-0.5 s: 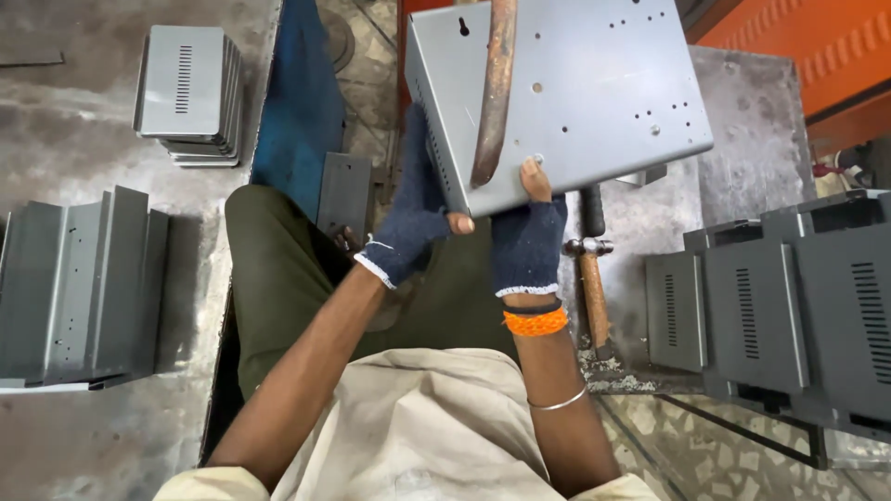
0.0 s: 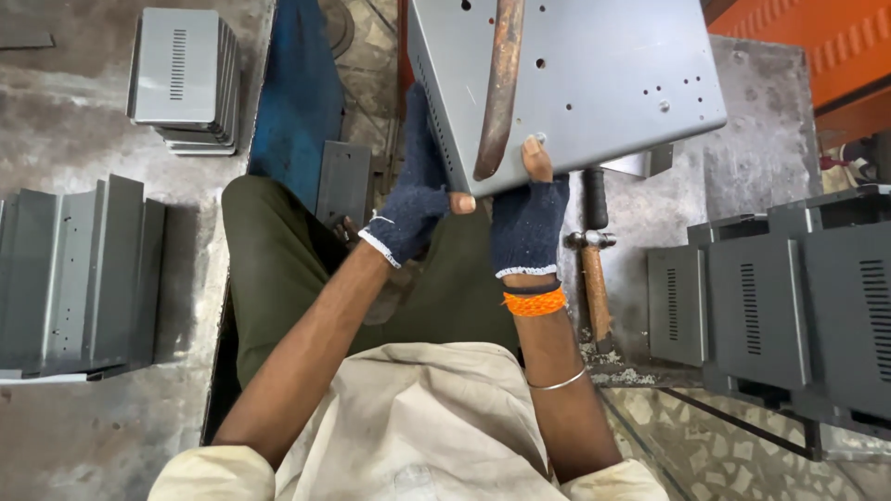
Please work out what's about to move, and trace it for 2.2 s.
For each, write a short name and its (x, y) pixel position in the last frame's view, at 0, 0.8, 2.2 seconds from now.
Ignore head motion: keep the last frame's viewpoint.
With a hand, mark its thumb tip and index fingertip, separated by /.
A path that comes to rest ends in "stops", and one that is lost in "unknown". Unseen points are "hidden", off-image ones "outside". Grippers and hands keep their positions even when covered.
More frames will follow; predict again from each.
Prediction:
grey sheet-metal enclosure with holes: (564, 67) (565, 90) (573, 92)
left hand: (478, 214)/(423, 91) (421, 151)/(392, 96) (445, 156)/(464, 143)
right hand: (533, 156)/(526, 142) (553, 160)/(567, 146) (614, 170)/(616, 154)

